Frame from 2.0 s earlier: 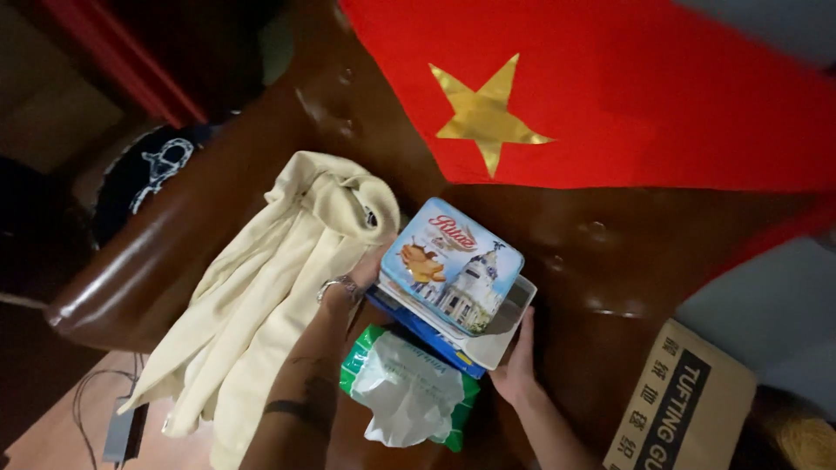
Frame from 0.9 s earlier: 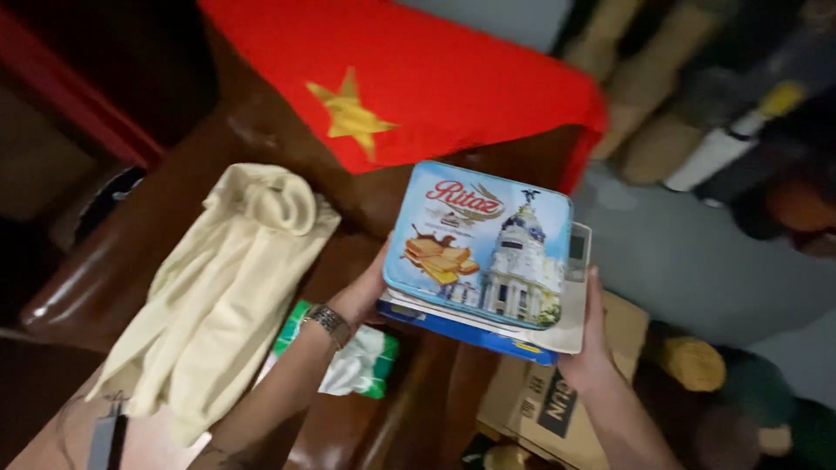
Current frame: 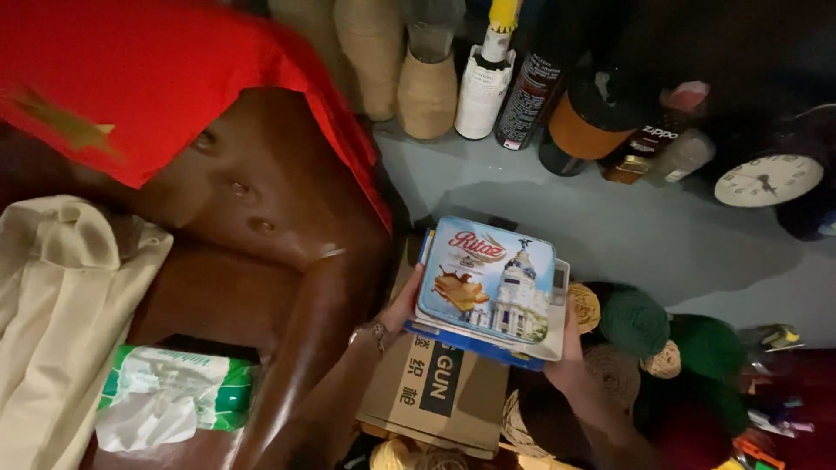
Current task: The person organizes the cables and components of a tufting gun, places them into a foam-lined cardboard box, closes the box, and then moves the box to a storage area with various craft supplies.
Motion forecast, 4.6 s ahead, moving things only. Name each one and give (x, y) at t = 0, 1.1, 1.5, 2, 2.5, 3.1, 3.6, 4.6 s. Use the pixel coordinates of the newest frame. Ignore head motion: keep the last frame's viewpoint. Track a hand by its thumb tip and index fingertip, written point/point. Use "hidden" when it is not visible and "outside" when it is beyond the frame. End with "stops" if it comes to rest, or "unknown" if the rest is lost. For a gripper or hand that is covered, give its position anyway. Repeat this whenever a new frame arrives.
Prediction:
stack of books and boxes with blue biscuit tin: (489, 290) (489, 255) (433, 302) (433, 302) (433, 302) (433, 302) (433, 302) hidden
green tissue pack: (176, 392) (176, 392) (241, 370) (231, 358) (224, 400) (423, 324) (438, 364) hidden
left hand: (423, 258)/(445, 272) (368, 279)/(379, 275) (207, 325)/(208, 329) (192, 329)/(211, 330) (135, 400)/(200, 352) (315, 380)/(342, 356) outside outside
right hand: (568, 284)/(536, 289) (548, 260)/(555, 261) (304, 388)/(324, 321) (316, 361)/(323, 308) (365, 365)/(372, 304) (464, 359)/(468, 317) (351, 396)/(357, 368) outside

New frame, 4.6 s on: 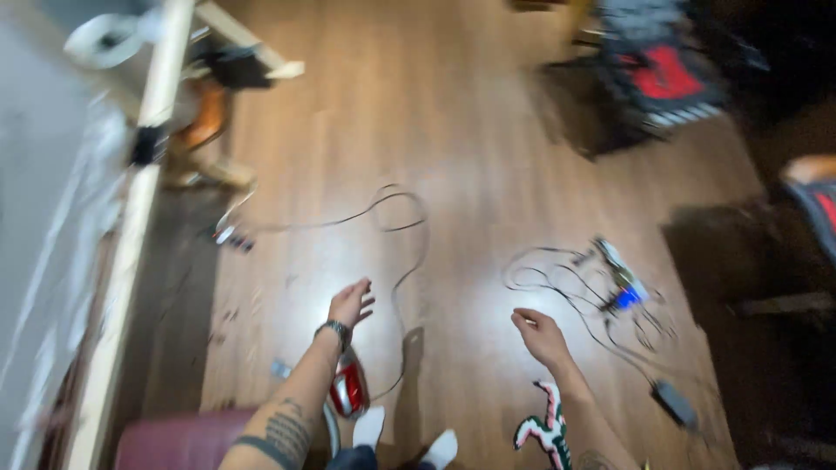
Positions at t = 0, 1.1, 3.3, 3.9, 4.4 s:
maroon leather chair: (189, 441) (189, 441) (271, 203) (449, 85) (577, 108)
left hand: (365, 278)/(364, 283) outside (81, 259)/(58, 217) outside outside
right hand: (513, 315)/(515, 311) (263, 331)/(268, 329) unknown

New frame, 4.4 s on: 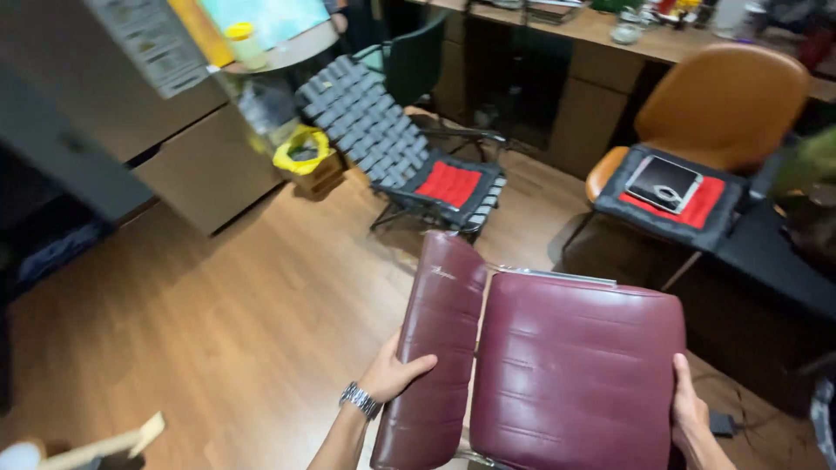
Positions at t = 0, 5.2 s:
maroon leather chair: (542, 366) (580, 154)
left hand: (429, 365)/(424, 331) (555, 129)/(560, 121)
right hand: (678, 359)/(668, 386) (563, 219)/(552, 223)

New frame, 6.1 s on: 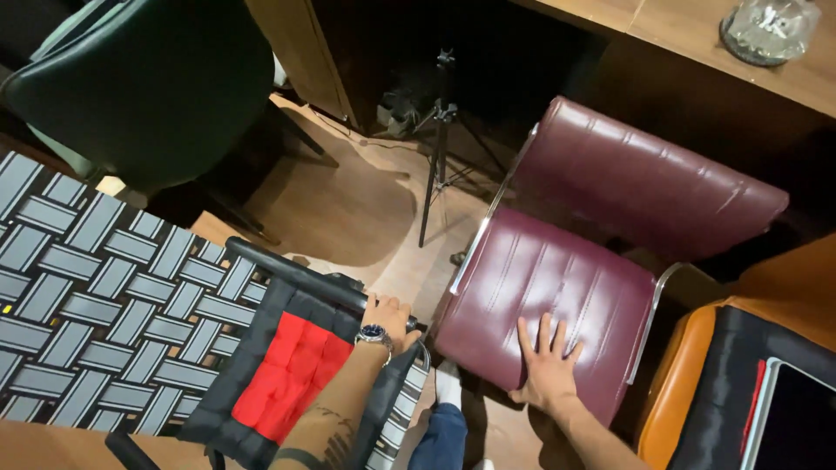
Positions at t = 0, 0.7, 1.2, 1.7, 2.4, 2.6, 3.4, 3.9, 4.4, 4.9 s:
maroon leather chair: (575, 274) (577, 235) (590, 234) (525, 228) stops
woven folding chair with red and black cushion: (229, 346) (228, 345) (193, 336) (197, 334) (187, 335) (188, 332) (317, 265) stops
left hand: (418, 334)/(405, 309) (417, 359)/(414, 316) (354, 377)/(329, 339) outside outside outside outside outside outside outside
right hand: (515, 398)/(524, 321) (517, 365)/(526, 289) (504, 340)/(532, 276) (397, 330)/(410, 315) (409, 330)/(430, 321) (410, 326)/(434, 319) (213, 405)/(226, 384) outside outside outside

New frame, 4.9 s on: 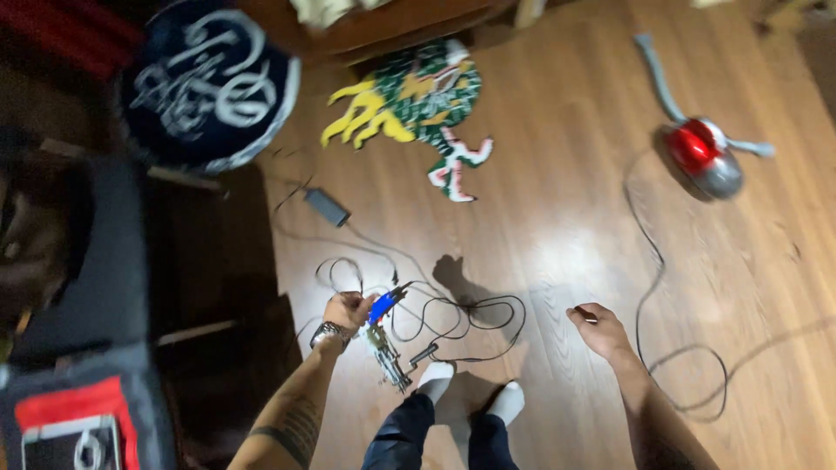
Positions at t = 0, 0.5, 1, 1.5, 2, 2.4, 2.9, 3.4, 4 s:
blue and silver tufting gun: (380, 334) (380, 334) (380, 334) (380, 334) (380, 334) (342, 378) (326, 383) (313, 395) (312, 393)
black power cable: (451, 317) (451, 317) (451, 317) (451, 317) (427, 322) (428, 311) (425, 276) (417, 273) (418, 271)
left hand: (373, 297)/(370, 311) (369, 383)/(370, 387) (346, 423)/(350, 430) (352, 390)/(359, 393) (381, 380)/(378, 379) (362, 351)/(359, 333) (349, 351)/(350, 344) (327, 364)/(326, 346) (333, 358)/(328, 346)
right hand: (565, 309)/(574, 310) (505, 306)/(516, 303) (430, 329)/(436, 324) (393, 339)/(394, 329) (371, 341)/(366, 326) (400, 339)/(408, 334) (436, 241)/(437, 251) (442, 226)/(446, 232) (454, 213)/(459, 215)

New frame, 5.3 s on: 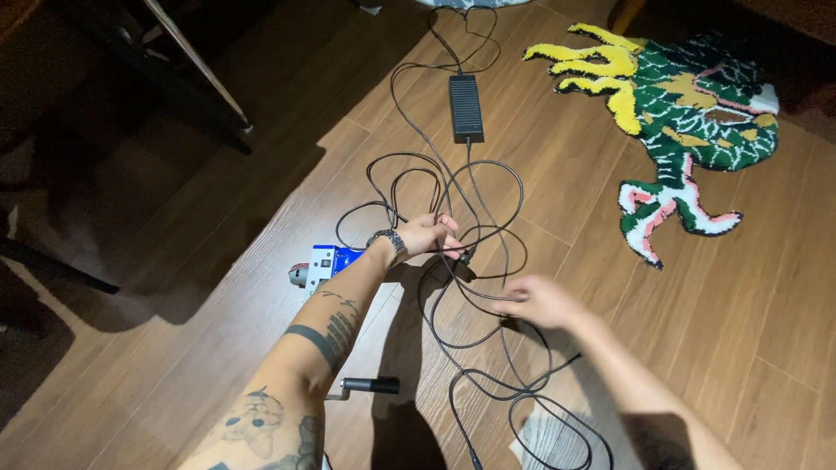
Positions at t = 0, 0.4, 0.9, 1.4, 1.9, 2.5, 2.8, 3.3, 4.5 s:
black power cable: (477, 274) (491, 274) (495, 270) (483, 263) (483, 254) (481, 245) (482, 246) (475, 242) (496, 229)
left hand: (445, 231)/(456, 227) (442, 243)/(447, 248) (446, 243)/(449, 242) (460, 201)/(478, 241) (485, 183)/(485, 187) (444, 205)/(446, 216) (456, 206)/(454, 207) (435, 205)/(442, 204) (498, 242)/(469, 273)
right hand: (503, 309)/(506, 307) (602, 315)/(592, 318) (572, 225)/(560, 194) (516, 214)/(520, 226) (507, 221)/(507, 195) (553, 195)/(540, 222) (550, 195)/(540, 227) (518, 228)/(525, 241) (573, 205)/(559, 221)

